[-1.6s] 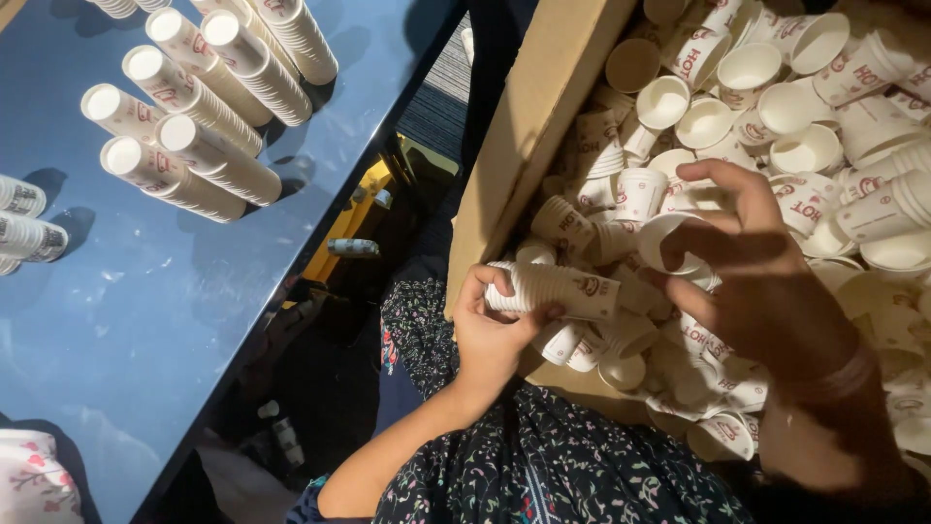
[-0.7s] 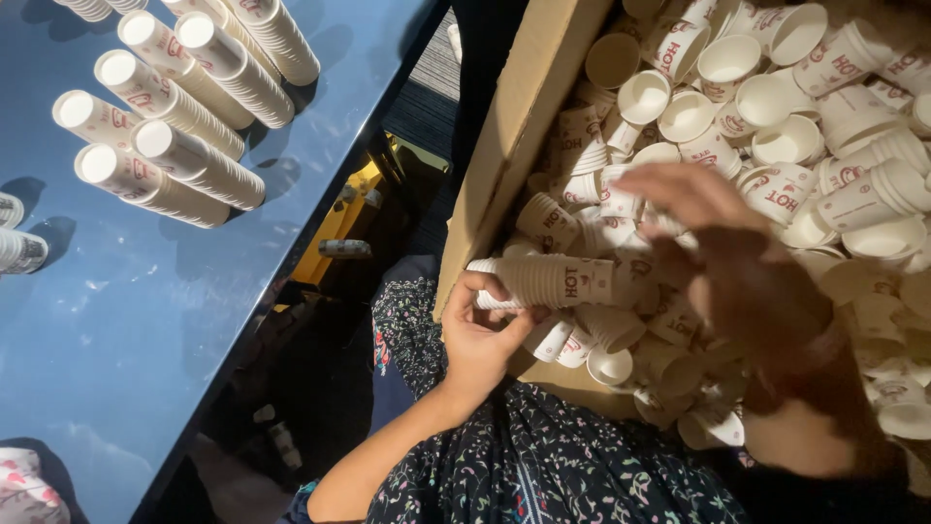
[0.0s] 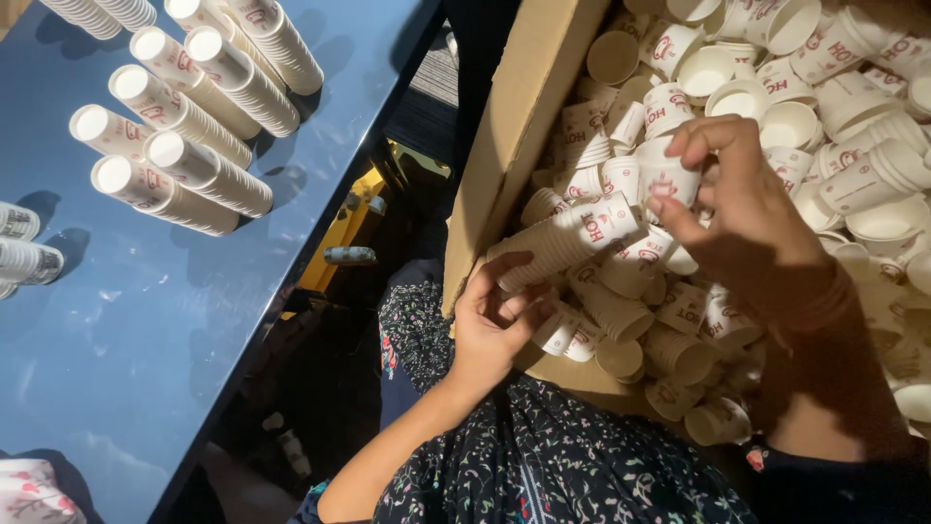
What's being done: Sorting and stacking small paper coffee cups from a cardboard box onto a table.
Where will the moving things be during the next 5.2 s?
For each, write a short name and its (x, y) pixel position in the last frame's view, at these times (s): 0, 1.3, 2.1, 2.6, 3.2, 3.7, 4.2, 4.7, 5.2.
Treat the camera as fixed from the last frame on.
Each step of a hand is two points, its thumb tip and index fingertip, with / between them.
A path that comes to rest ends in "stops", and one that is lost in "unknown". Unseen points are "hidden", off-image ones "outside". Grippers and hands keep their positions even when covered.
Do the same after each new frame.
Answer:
tall stack of white paper cups: (560, 243) (558, 268) (573, 284) (581, 275) (596, 290) (548, 301) (556, 295) (558, 316) (549, 303)
white paper cup with red print: (669, 183) (616, 272) (632, 291) hidden hidden hidden hidden hidden hidden
white paper cup with red print: hidden hidden hidden hidden hidden hidden (659, 222) (565, 290) hidden
left hand: (544, 309)/(527, 257) (570, 298)/(525, 260) (563, 301)/(529, 252) (542, 323)/(537, 249) (565, 314)/(572, 273) (544, 308)/(557, 269) (562, 300)/(565, 262) (583, 342)/(577, 293) (558, 323)/(551, 269)
right hand: (656, 196)/(695, 162) (626, 300)/(603, 263) (629, 337)/(626, 275) (574, 310)/(614, 238) (603, 307)/(621, 236) (670, 189)/(687, 114) (659, 227)/(696, 188) (603, 328)/(559, 299) (626, 114)/(648, 72)

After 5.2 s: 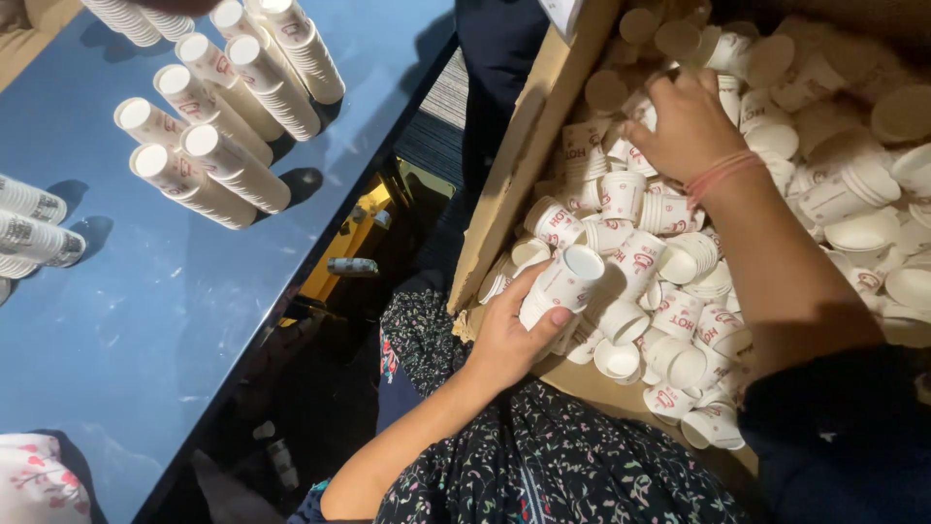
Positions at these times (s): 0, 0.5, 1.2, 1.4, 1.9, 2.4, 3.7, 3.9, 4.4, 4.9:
tall stack of white paper cups: (560, 291) (536, 293) (178, 320) (176, 299) (286, 218) (284, 149) (242, 171) stops
large cardboard box of cups: (716, 221) (716, 221) (651, 227) (649, 215) (662, 190) (673, 177) (675, 186) (680, 184) (712, 165) (781, 182)
white paper cup with red print: (647, 109) (559, 258) hidden hidden hidden hidden hidden hidden hidden hidden
left hand: (569, 313)/(561, 267) (565, 318)/(559, 253) (219, 315)/(166, 301) (200, 290)/(146, 308) (343, 208)/(276, 208) (332, 180)/(302, 178) (379, 218)/(331, 191) (380, 217)/(330, 188) (372, 241)/(332, 201) (358, 246)/(332, 211)
right hand: (631, 129)/(650, 92) (564, 288)/(561, 249) (568, 400)/(508, 327) (596, 378)/(541, 316) (650, 300)/(597, 231) (666, 246)/(627, 178) (717, 199)/(677, 141) (721, 197)/(678, 147) (667, 197)/(637, 170) (741, 118)/(771, 73)

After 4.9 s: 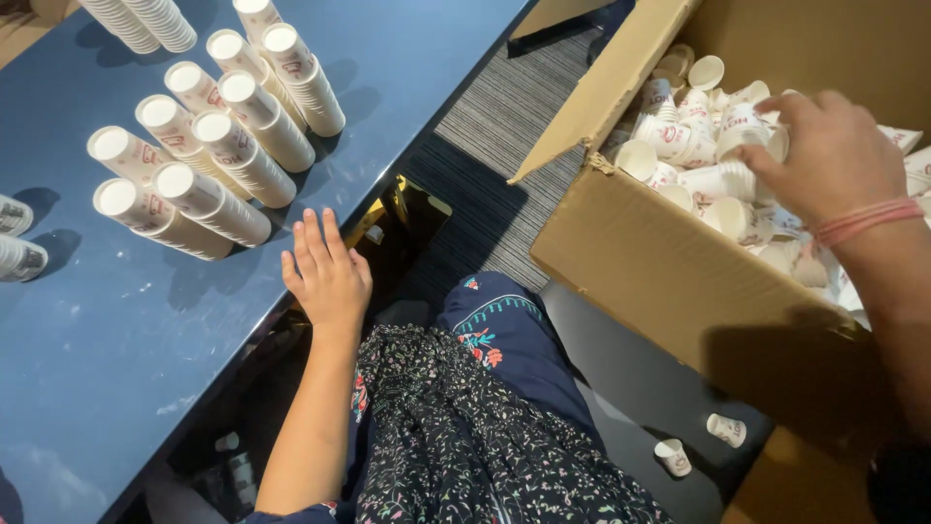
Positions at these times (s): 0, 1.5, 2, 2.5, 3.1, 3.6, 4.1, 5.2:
short stack of white paper cups: hidden (864, 79) (778, 132) (709, 150) (799, 93) (754, 115) (734, 126) (742, 163)
left hand: (347, 249)/(324, 211) (345, 253)/(322, 211) (363, 254)/(320, 214) (470, 238)/(432, 175) (784, 166)/(753, 124) (770, 146)/(740, 117) (734, 170)/(698, 129) (730, 214)/(696, 147)
right hand: (731, 160)/(760, 121) (829, 101)/(818, 112) (789, 95)/(823, 58) (686, 174)/(731, 72) (834, 69)/(842, 41) (780, 92)/(776, 59) (753, 130)/(743, 92) (732, 189)/(730, 123)

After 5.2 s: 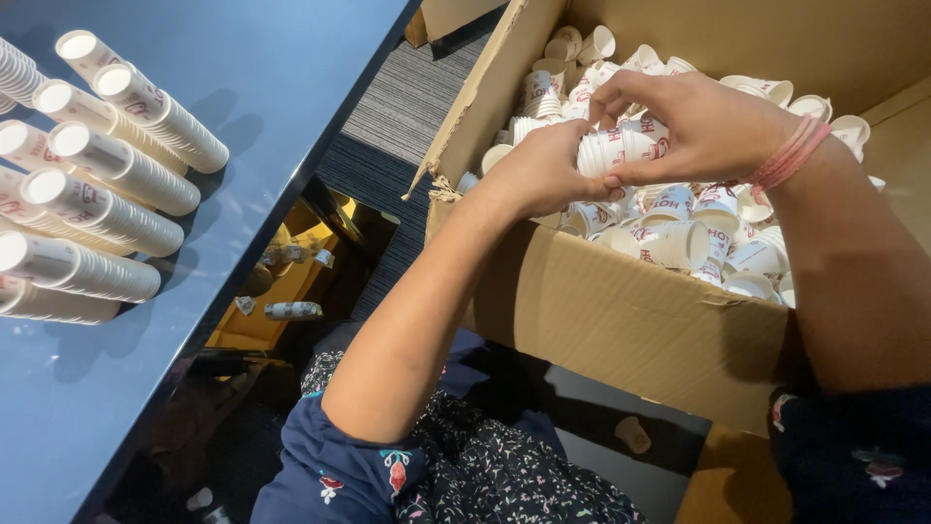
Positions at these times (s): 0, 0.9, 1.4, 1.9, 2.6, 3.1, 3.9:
short stack of white paper cups: (623, 148) (615, 143) (596, 127) (584, 121) (585, 130) (583, 131) (565, 134)
left hand: (623, 198)/(588, 135) (608, 189)/(584, 135) (592, 144)/(574, 97) (593, 139)/(567, 94) (584, 142)/(573, 110) (576, 144)/(577, 109) (562, 128)/(563, 104)
right hand: (611, 177)/(601, 113) (615, 166)/(598, 122) (607, 173)/(567, 94) (609, 146)/(594, 97) (605, 157)/(569, 108) (604, 157)/(568, 103) (619, 214)/(609, 158)

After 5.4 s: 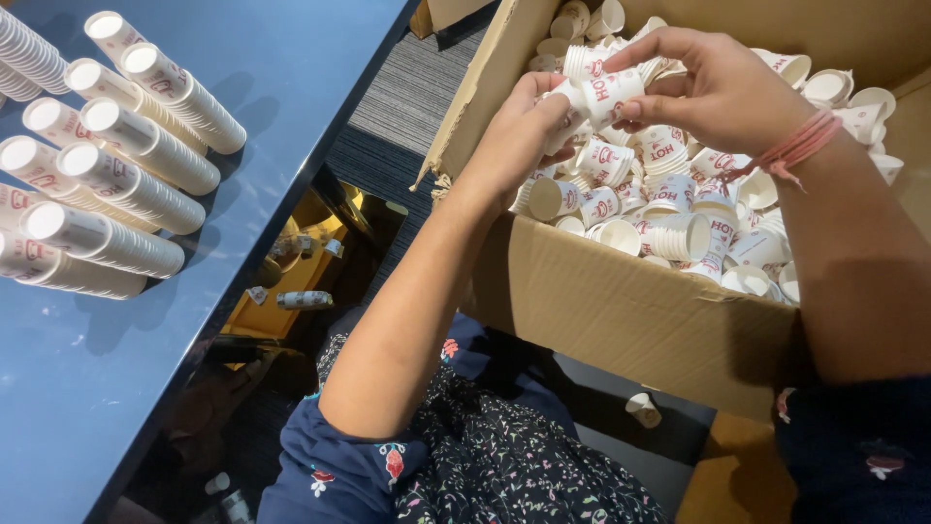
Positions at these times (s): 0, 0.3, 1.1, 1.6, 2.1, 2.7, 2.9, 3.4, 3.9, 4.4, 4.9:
white paper cup marked HOT: (614, 95) (607, 115) hidden hidden hidden hidden hidden hidden hidden hidden hidden
few nested white paper cups: hidden hidden hidden (628, 80) (613, 92) (633, 72) (611, 96) (630, 67) (608, 110) hidden hidden
left hand: (564, 102)/(572, 86) (582, 120)/(586, 98) (572, 120)/(578, 112) (592, 119)/(591, 112) (574, 103)/(584, 93) (576, 103)/(562, 104) (569, 91)/(563, 90) (558, 97)/(547, 86) (580, 116)/(565, 77) (569, 102)/(518, 66) (562, 106)/(514, 70)
right hand: (628, 111)/(609, 71) (618, 123)/(593, 84) (640, 153)/(641, 111) (644, 80)/(649, 29) (621, 95)/(609, 65) (636, 79)/(634, 50) (618, 96)/(612, 65) (631, 77)/(627, 48) (618, 115)/(595, 94) (615, 145)/(606, 115) (602, 162)/(609, 125)

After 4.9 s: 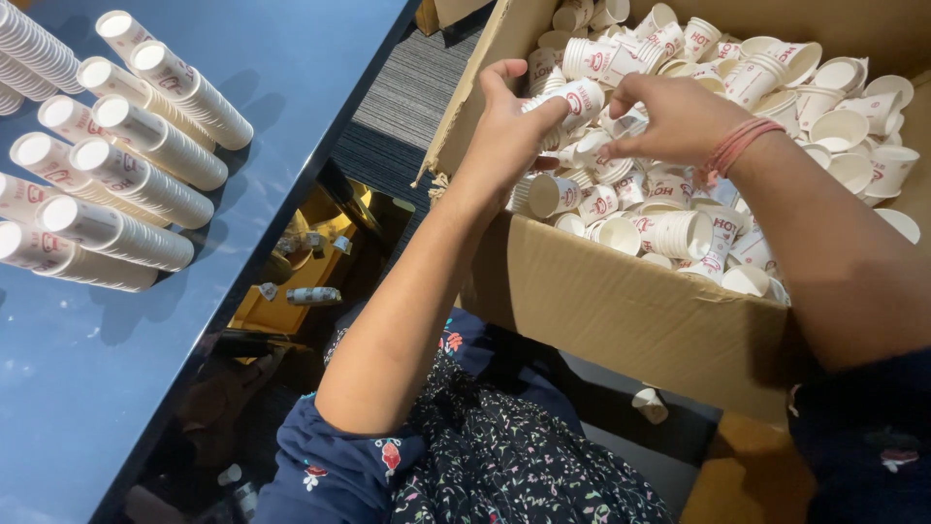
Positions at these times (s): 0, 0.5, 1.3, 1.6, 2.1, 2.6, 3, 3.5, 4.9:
short stack of white paper cups: (564, 106) (561, 101) (577, 97) (581, 99) (582, 100) (588, 97) (566, 128) (521, 144) (593, 166)
few nested white paper cups: (626, 124) (632, 79) (629, 72) (618, 86) (623, 81) (634, 80) hidden hidden hidden
left hand: (567, 102)/(519, 66) (571, 99)/(562, 71) (584, 111)/(567, 71) (578, 109)/(566, 80) (587, 93)/(568, 73) (572, 103)/(554, 76) (585, 125)/(565, 100) (527, 141)/(505, 126) (598, 159)/(607, 124)
right hand: (610, 159)/(618, 121) (634, 70)/(624, 56) (620, 79)/(608, 53) (589, 134)/(577, 75) (593, 135)/(578, 74) (606, 126)/(594, 68) (575, 166)/(565, 87) (566, 214)/(572, 218) (666, 82)/(669, 77)

